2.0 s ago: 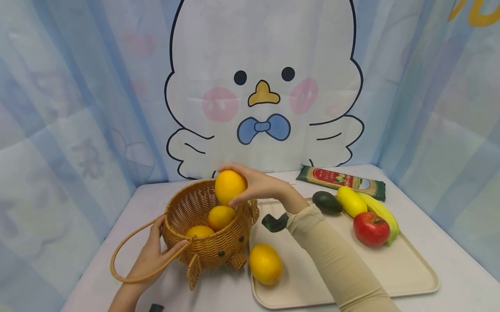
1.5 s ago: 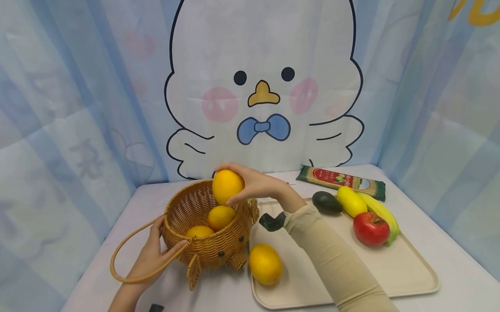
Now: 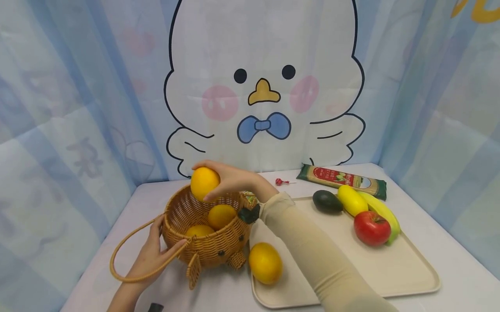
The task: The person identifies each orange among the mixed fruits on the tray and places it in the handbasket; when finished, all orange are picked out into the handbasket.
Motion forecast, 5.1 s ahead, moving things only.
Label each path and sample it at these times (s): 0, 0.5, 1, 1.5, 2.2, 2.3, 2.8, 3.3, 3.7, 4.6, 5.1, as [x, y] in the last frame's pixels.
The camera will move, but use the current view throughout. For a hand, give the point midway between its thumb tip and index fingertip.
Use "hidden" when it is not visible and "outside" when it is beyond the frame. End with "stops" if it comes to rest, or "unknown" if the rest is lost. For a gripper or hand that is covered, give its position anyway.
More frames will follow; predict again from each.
orange: [205, 184] [201, 187] [198, 189] [197, 195] [193, 205] [193, 206] [195, 208] [195, 210] [196, 212] [201, 215] [203, 214]
right hand: [200, 183] [196, 186] [192, 188] [192, 196] [188, 206] [188, 206] [189, 209] [188, 211] [191, 210] [197, 210] [194, 206]

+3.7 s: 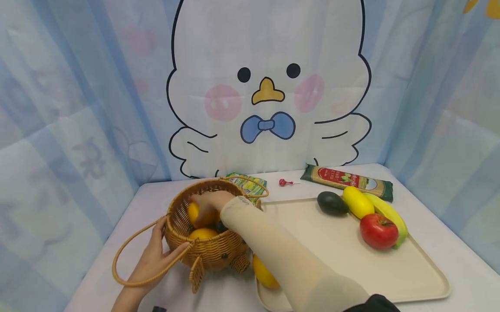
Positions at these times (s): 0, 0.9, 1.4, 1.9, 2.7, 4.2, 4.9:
right hand: [194, 211] [200, 211] [197, 207] [196, 201] [212, 177] [271, 170] [273, 181]

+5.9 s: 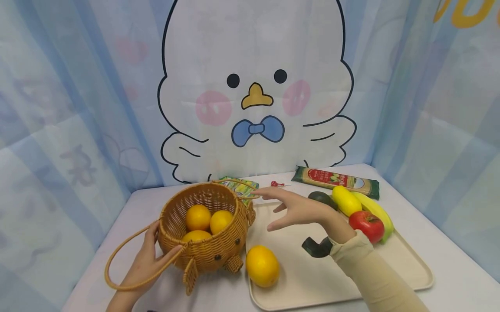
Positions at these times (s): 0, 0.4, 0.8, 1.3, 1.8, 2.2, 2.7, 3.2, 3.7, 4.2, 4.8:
orange: [263, 266] [263, 266] [263, 266] [263, 266] [262, 266] [262, 267] [262, 266] [267, 251] [271, 220] [267, 215] [257, 212]
right hand: [261, 210] [263, 226] [264, 242] [260, 260] [255, 263] [255, 265] [256, 265] [260, 248] [264, 219] [262, 214] [251, 211]

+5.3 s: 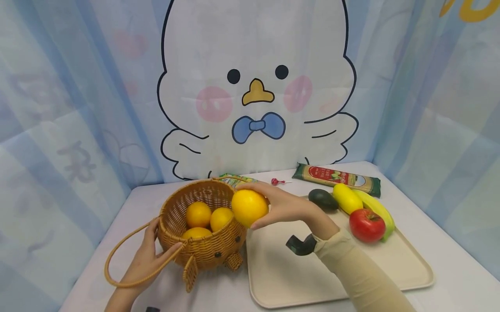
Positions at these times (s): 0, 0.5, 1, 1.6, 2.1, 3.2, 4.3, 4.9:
orange: [250, 208] [240, 206] [231, 205] [226, 203] [223, 202] [217, 197] [203, 192] [198, 190]
right hand: [244, 207] [234, 206] [224, 206] [220, 203] [217, 202] [211, 197] [198, 191] [193, 189]

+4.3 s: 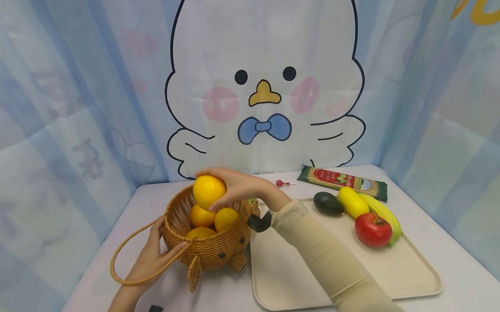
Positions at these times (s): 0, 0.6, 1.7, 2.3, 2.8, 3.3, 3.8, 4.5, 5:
orange: [209, 192] [204, 190] [195, 189] [191, 194] [190, 201] [188, 208] [185, 216] [191, 224] [192, 224]
right hand: [204, 192] [199, 189] [191, 188] [187, 194] [185, 202] [184, 207] [180, 213] [190, 213] [189, 213]

